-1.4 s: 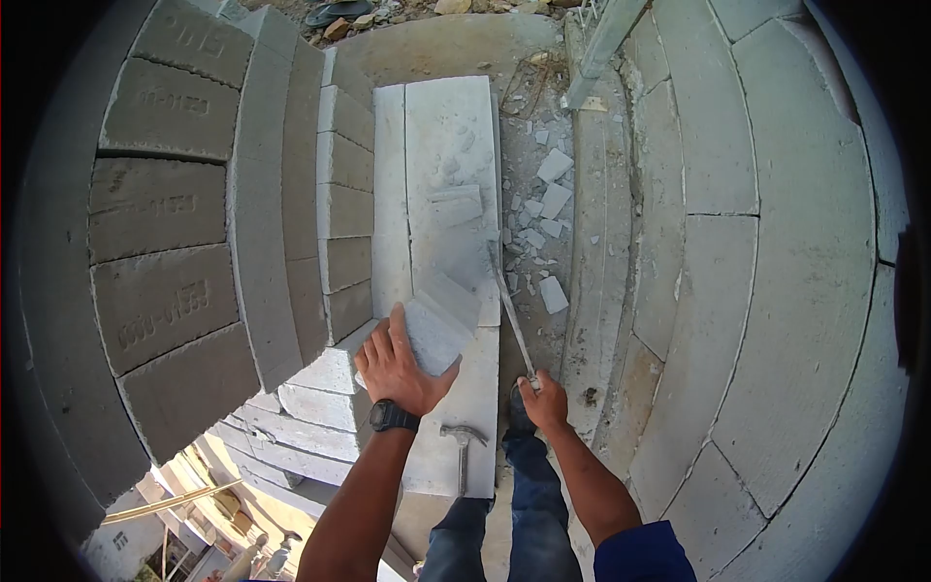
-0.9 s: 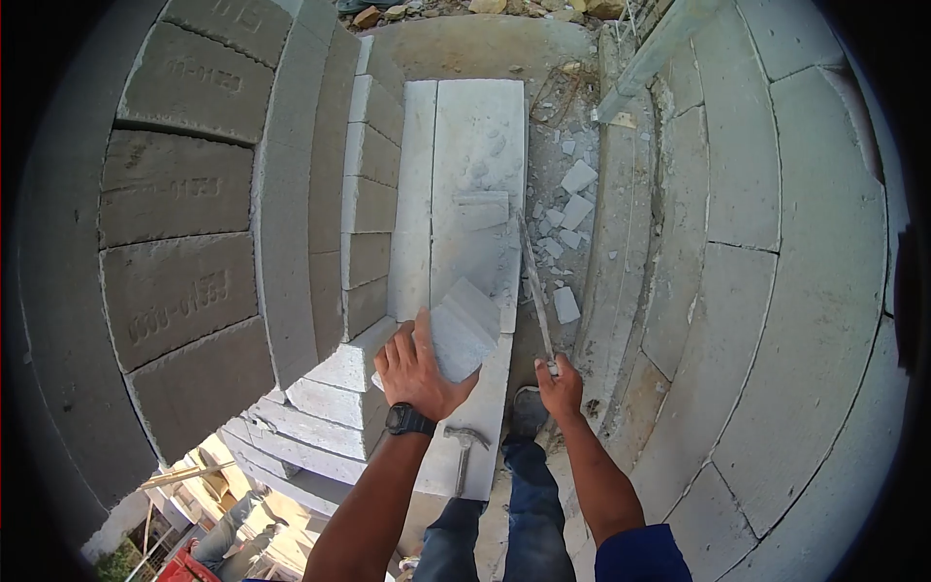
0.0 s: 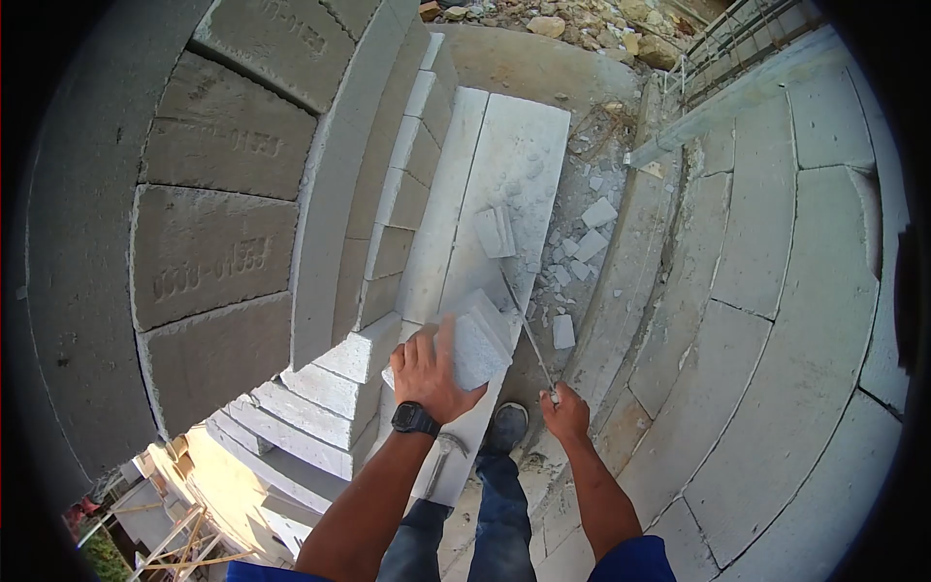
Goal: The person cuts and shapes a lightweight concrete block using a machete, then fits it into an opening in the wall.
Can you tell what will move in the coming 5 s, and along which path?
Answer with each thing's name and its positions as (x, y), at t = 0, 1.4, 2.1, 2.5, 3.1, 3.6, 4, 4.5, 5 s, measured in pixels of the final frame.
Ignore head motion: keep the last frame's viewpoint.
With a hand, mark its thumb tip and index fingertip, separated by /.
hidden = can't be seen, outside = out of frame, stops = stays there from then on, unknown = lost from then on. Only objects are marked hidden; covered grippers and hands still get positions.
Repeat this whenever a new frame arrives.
machete: (527, 327) (539, 229) (525, 257) (528, 332) (537, 205) (512, 185) (517, 197) stops
narrow concrete offcut: (489, 233) (489, 233) (489, 233) (489, 233) (489, 233) (489, 233) (483, 252) (494, 391) (537, 348)
chunky concrete offcut: (505, 228) (505, 228) (505, 228) (505, 228) (524, 142) (542, 123) stops
right hand: (542, 393)/(557, 398) (528, 334)/(542, 325) (526, 342)/(539, 345) (535, 397)/(546, 400) (553, 272)/(567, 274) (519, 237)/(539, 232) (494, 264)/(508, 254) (505, 400)/(508, 396) (513, 430)/(520, 430)

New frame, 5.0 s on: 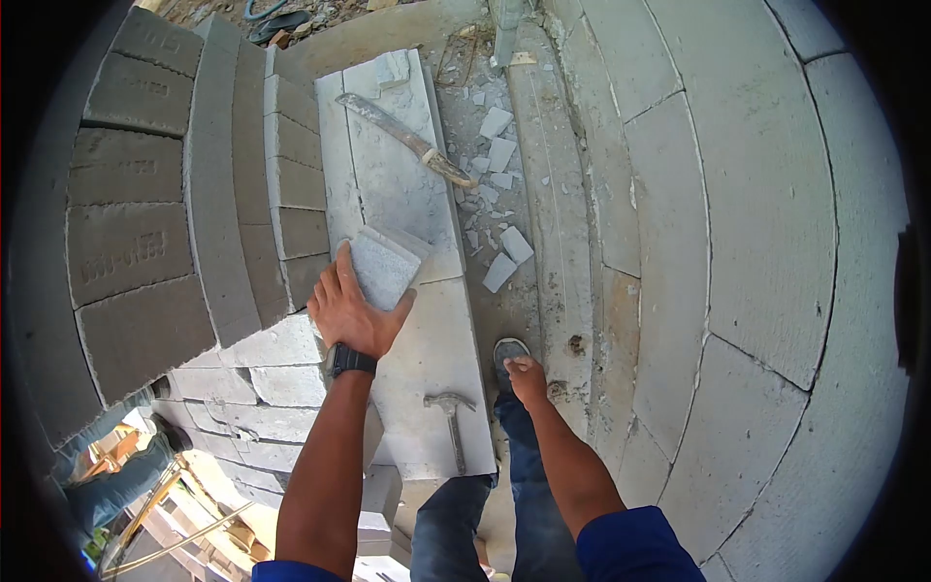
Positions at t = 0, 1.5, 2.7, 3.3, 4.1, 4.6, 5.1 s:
large cut concrete block: (380, 271) (510, 290) (542, 46) (543, 74) stops
left hand: (402, 299)/(343, 244) (478, 257)/(407, 281) (622, 167)/(609, 165) (602, 158)/(602, 165) (624, 186)/(616, 184) (628, 176)/(617, 174) (627, 183)/(620, 181)
right hand: (505, 360)/(516, 360) (500, 370)/(545, 318) (533, 49)/(584, 42) (533, 78)/(579, 70) (536, 71)/(567, 56) (538, 78)/(568, 57) (536, 80)/(566, 58)

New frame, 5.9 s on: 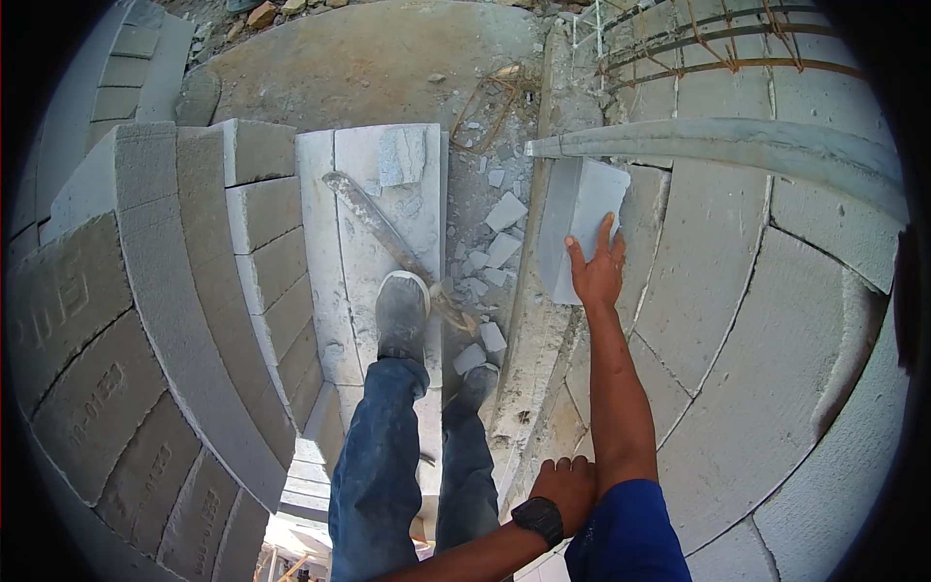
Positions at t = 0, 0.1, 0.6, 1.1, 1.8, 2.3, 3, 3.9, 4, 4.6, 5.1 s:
machete: (394, 244) (394, 244) (394, 244) (394, 244) (394, 244) (405, 251) (427, 269) (309, 267) (306, 218) (371, 230) (364, 224)
large cut concrete block: (583, 228) (581, 229) (584, 227) (584, 229) (593, 418) (340, 412) (312, 330) (298, 343) (298, 334) (301, 334) (303, 325)
left hand: (582, 495)/(582, 475) (582, 495)/(582, 475) (582, 492)/(583, 471) (578, 496)/(580, 467) (526, 472)/(496, 430) (367, 436)/(273, 422) (342, 358)/(252, 327) (341, 351)/(254, 315) stops
right hand: (569, 240)/(612, 215) (569, 241)/(612, 215) (567, 238)/(618, 218) (572, 243)/(635, 214) (606, 478)/(640, 426) (457, 353)/(467, 334) (463, 371)/(480, 351) (407, 370)/(416, 359) (386, 410)/(393, 395) (407, 378)/(413, 365) (405, 367)/(417, 355)

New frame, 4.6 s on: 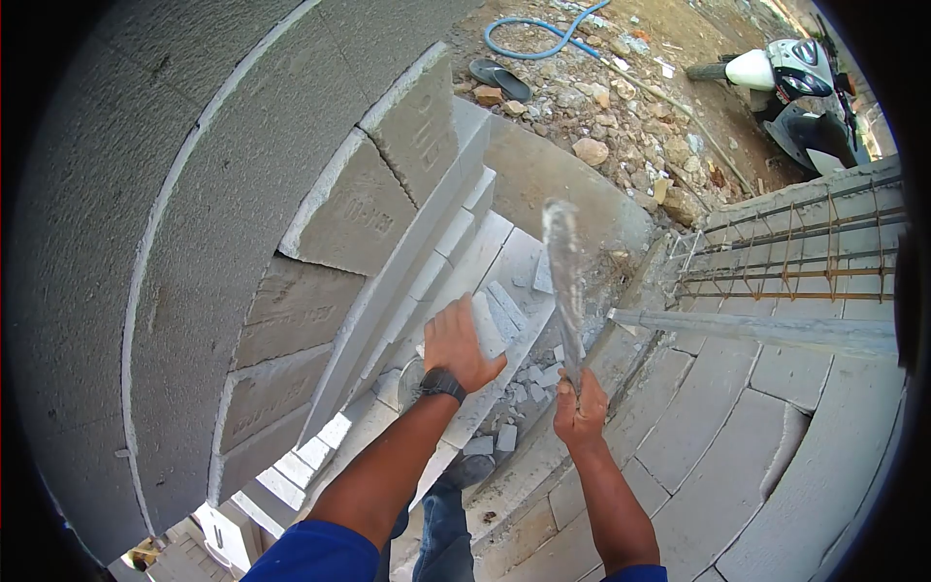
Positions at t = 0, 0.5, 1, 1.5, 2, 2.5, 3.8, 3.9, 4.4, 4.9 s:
machete: (567, 298) (560, 294) (513, 310) (516, 311) (510, 289) (517, 285) (520, 272) (542, 286) (520, 320) (525, 323)
large cut concrete block: (482, 327) (489, 323) (491, 323) (497, 320) (494, 318) stops
left hand: (498, 355)/(462, 293) (499, 353)/(467, 292) (501, 351)/(472, 291) (503, 346)/(474, 285) stops
right hand: (560, 379)/(562, 376) (557, 375)/(560, 375) (558, 372)/(562, 373) (555, 365)/(564, 375) (555, 359)/(562, 368) (565, 355)/(568, 360) (559, 353)/(561, 358) (559, 351)/(560, 355) (551, 353)/(557, 360) (561, 373)/(566, 374)

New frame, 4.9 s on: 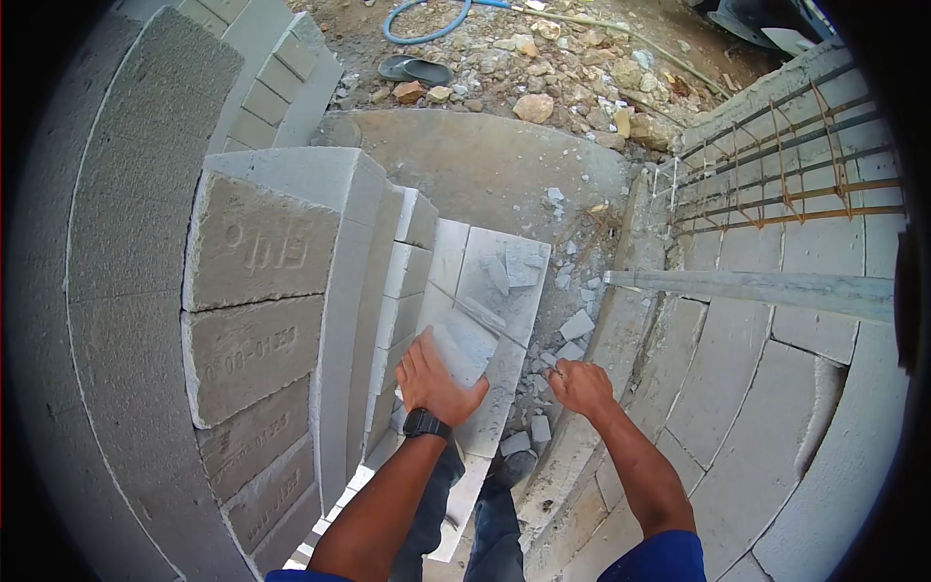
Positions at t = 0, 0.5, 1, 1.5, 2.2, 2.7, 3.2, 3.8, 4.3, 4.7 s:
machete: (502, 335) (489, 311) (527, 292) (494, 323) (521, 315) (494, 320) (467, 315) (495, 330) (497, 317) (501, 302)

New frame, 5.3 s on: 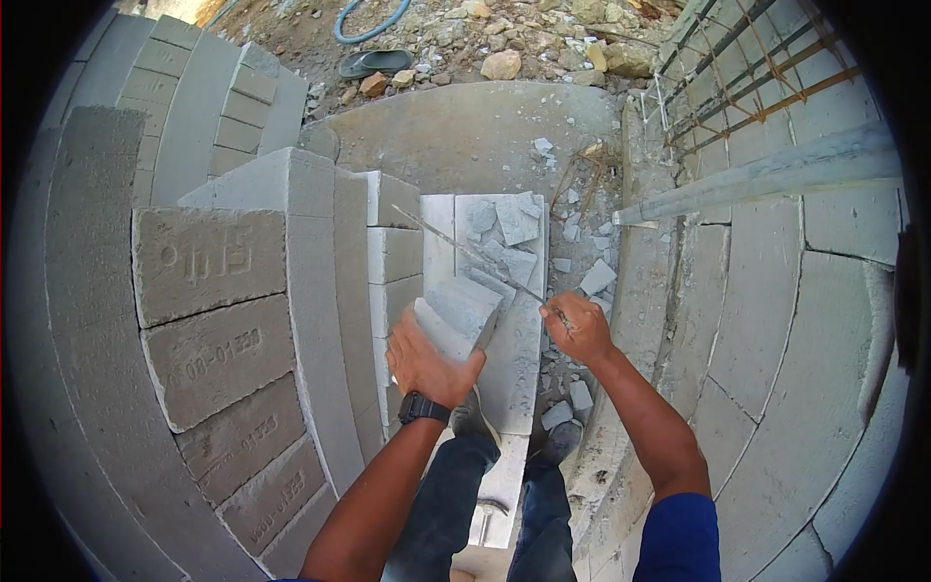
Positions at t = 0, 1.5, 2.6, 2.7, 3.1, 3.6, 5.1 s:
machete: (480, 262) (497, 241) stops
large cut concrete block: (457, 317) (460, 318) (432, 390) (433, 390) (473, 416) (643, 445) (659, 292)
flat concrete offcut: (493, 285) (493, 285) (488, 306) (498, 305) stops
left hand: (467, 352)/(409, 307) (472, 350)/(411, 307) (442, 440)/(376, 425) (445, 440)/(377, 422) (454, 451)/(420, 429) (587, 504)/(553, 478) (649, 514)/(645, 498)
right hand: (546, 311)/(556, 313) (505, 319)/(517, 290) (487, 321)/(509, 308) (499, 318)/(525, 303) (525, 421)/(497, 411) (633, 470)/(687, 437) (635, 306)/(691, 286)

